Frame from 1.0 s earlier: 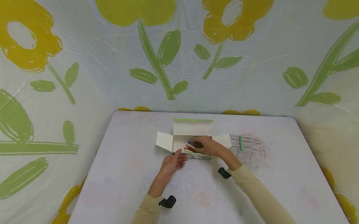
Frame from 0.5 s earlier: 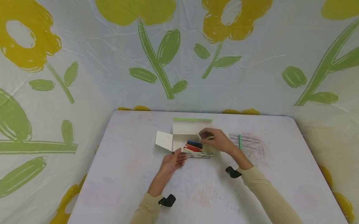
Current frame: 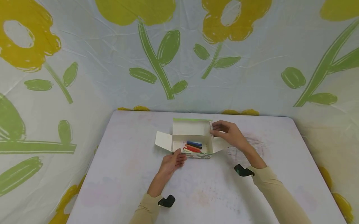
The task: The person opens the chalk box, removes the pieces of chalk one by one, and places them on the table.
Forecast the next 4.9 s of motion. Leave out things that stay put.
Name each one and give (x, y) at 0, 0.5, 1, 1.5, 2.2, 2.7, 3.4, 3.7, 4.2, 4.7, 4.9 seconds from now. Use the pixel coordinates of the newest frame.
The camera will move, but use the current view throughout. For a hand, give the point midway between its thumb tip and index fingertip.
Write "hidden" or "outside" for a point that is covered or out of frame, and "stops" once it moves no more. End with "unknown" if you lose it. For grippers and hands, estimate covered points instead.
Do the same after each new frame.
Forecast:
white chalk stick: (211, 128) (227, 125) (235, 129) (235, 135) (232, 140) stops
right hand: (218, 130) (233, 126) (242, 129) (243, 134) (238, 138) (239, 137) (239, 127) (233, 125) (217, 130) (202, 140) (198, 145)

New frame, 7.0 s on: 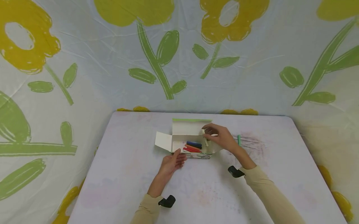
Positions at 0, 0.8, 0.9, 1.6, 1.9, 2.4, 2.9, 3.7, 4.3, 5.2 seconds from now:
pale yellow chalk stick: (205, 138) (230, 128) (232, 129) (244, 139) (245, 142) (244, 143) stops
right hand: (209, 133) (237, 123) (240, 124) (251, 134) (252, 138) (251, 137) (250, 130) (231, 125) (206, 137) (200, 146)

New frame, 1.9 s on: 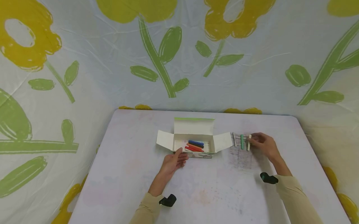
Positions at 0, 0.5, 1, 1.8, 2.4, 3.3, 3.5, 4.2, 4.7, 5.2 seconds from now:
blue chalk stick: (196, 142) (196, 142) (196, 142) (196, 142) (196, 142) (192, 140) (192, 140) (193, 141) (194, 140) (207, 129)
right hand: (256, 138) (254, 137) (254, 130) (234, 125) (208, 137) (202, 146) (202, 146) (202, 145) (203, 142) (216, 134)

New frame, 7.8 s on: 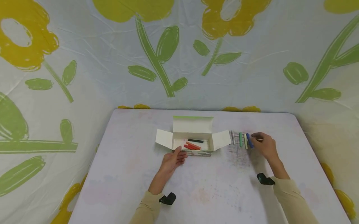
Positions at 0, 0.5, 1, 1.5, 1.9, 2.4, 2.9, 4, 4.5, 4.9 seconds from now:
orange chalk stick: (194, 146) (194, 146) (194, 146) (194, 146) (194, 146) (194, 146) (190, 144) (207, 131) (225, 128) (238, 134)
right hand: (257, 137) (252, 128) (238, 123) (217, 128) (206, 134) (199, 141) (198, 145) (214, 134) (231, 132) (243, 135)

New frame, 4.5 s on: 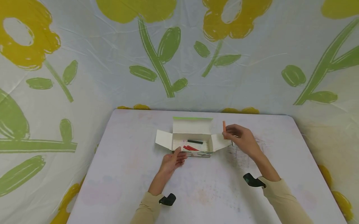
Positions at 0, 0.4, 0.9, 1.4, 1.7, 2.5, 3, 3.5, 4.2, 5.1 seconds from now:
orange chalk stick: (224, 128) (237, 134) (238, 150) (235, 157) stops
right hand: (230, 132) (242, 136) (244, 152) (241, 160) (241, 160) (243, 137) (232, 128) (215, 136) (200, 146) (197, 147)

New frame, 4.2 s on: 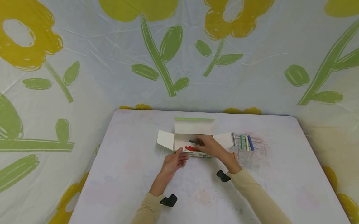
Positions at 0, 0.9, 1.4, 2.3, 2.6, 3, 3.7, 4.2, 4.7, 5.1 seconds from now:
red chalk stick: (191, 149) (191, 148) (204, 139) (238, 135) (243, 141) (244, 153) (241, 160) stops
right hand: (201, 145) (198, 146) (208, 136) (244, 130) (250, 137) (250, 147) (246, 155) (250, 148) (247, 136) (239, 128)

